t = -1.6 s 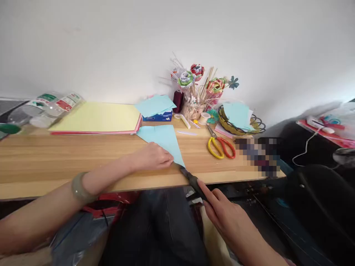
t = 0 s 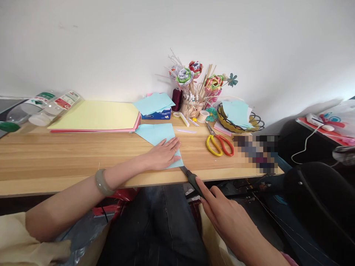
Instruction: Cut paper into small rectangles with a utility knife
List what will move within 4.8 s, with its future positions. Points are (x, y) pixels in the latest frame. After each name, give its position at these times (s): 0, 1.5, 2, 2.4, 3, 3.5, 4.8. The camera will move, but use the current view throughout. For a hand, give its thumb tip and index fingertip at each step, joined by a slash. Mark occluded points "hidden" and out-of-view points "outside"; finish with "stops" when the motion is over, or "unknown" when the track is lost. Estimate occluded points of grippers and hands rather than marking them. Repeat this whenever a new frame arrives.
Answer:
dark green utility knife: (192, 180) (191, 171) (189, 166) (188, 162) (187, 162) (187, 160) (183, 147)
folded light blue paper sheet: hidden (161, 136) (161, 135) (162, 135) (165, 143) stops
right hand: (206, 200)/(197, 179) (201, 185)/(194, 167) (199, 179)/(192, 162) (198, 175)/(191, 159) (199, 176)/(190, 159) (196, 172)/(189, 155) (191, 156)/(186, 144)

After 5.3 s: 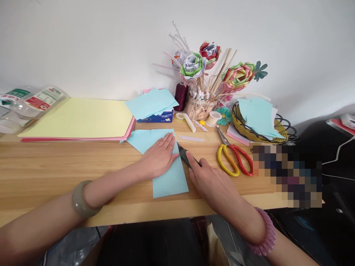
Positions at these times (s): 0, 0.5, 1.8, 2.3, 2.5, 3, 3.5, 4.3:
dark green utility knife: (185, 156) (183, 151) (185, 132) (196, 146) stops
folded light blue paper sheet: (164, 153) (163, 153) (159, 149) (138, 140) (165, 159) (167, 167) (166, 165) (173, 183)
light blue paper strip: hidden hidden (168, 178) (168, 188) (226, 164) (275, 111) (268, 116) (268, 116)
left hand: (178, 153)/(174, 138) (177, 153)/(174, 138) (172, 146)/(174, 135) (157, 135)/(160, 128) (162, 144)/(167, 139) (169, 159)/(176, 158) (154, 150)/(164, 150) (139, 158)/(142, 144)
right hand: (195, 171)/(189, 153) (192, 164)/(188, 148) (187, 140)/(186, 127) (186, 230)/(172, 212) (284, 174)/(270, 173) (262, 127)/(268, 119) (243, 156)/(237, 141) (202, 225)/(169, 211)

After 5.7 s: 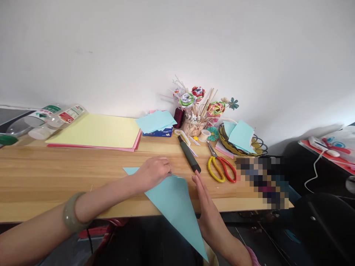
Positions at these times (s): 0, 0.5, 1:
folded light blue paper sheet: (174, 201) (180, 194) (156, 193)
left hand: (171, 171)/(169, 174) (158, 165)/(175, 159) (123, 184)/(142, 186)
right hand: (197, 209)/(196, 178) (197, 204)/(204, 195) (187, 204)/(173, 198)

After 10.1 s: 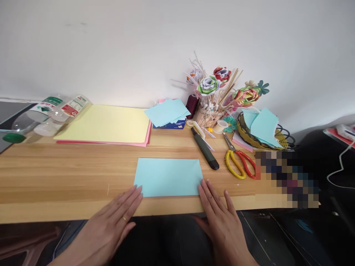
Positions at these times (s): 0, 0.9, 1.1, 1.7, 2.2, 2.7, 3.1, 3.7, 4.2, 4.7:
dark green utility knife: (206, 150) (206, 150) (206, 150) (206, 150) (206, 150) (204, 148) (200, 142) (227, 163) (219, 185) (211, 210)
folded light blue paper sheet: (169, 177) (168, 177) (164, 175) (132, 188) (160, 190) (149, 130) (181, 156) (182, 159) (183, 159) (185, 159)
left hand: (135, 219)/(146, 197) (126, 215)/(138, 197) (120, 215)/(132, 198) (61, 248)/(94, 230) (110, 236)/(143, 219) (143, 194)/(155, 189) (200, 193)/(190, 181) (184, 188)/(187, 173) (191, 183)/(186, 179) (196, 182)/(189, 179)
right hand: (198, 207)/(197, 186) (151, 230)/(151, 202) (168, 218)/(160, 199) (163, 212)/(165, 190) (156, 215)/(145, 206) (212, 153)/(209, 145) (203, 150)/(206, 144) (231, 175)/(229, 166) unknown

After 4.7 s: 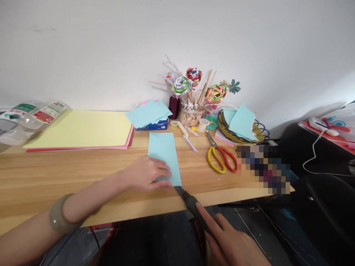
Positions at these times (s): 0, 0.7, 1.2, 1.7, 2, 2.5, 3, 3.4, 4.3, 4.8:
dark green utility knife: (194, 206) (193, 204) (194, 205) (194, 205) (194, 204) (195, 200) (193, 191) (191, 184) (189, 173) (187, 166)
left hand: (173, 179)/(170, 176) (181, 170)/(182, 154) (184, 174)/(182, 154) unknown
right hand: (214, 231)/(197, 203) (215, 232)/(199, 204) (212, 233)/(199, 205) (214, 232)/(200, 205) (214, 233)/(199, 205) (212, 226)/(199, 199) (208, 214)/(198, 191) (207, 204)/(196, 183) (202, 191)/(193, 173) (198, 182)/(190, 165)

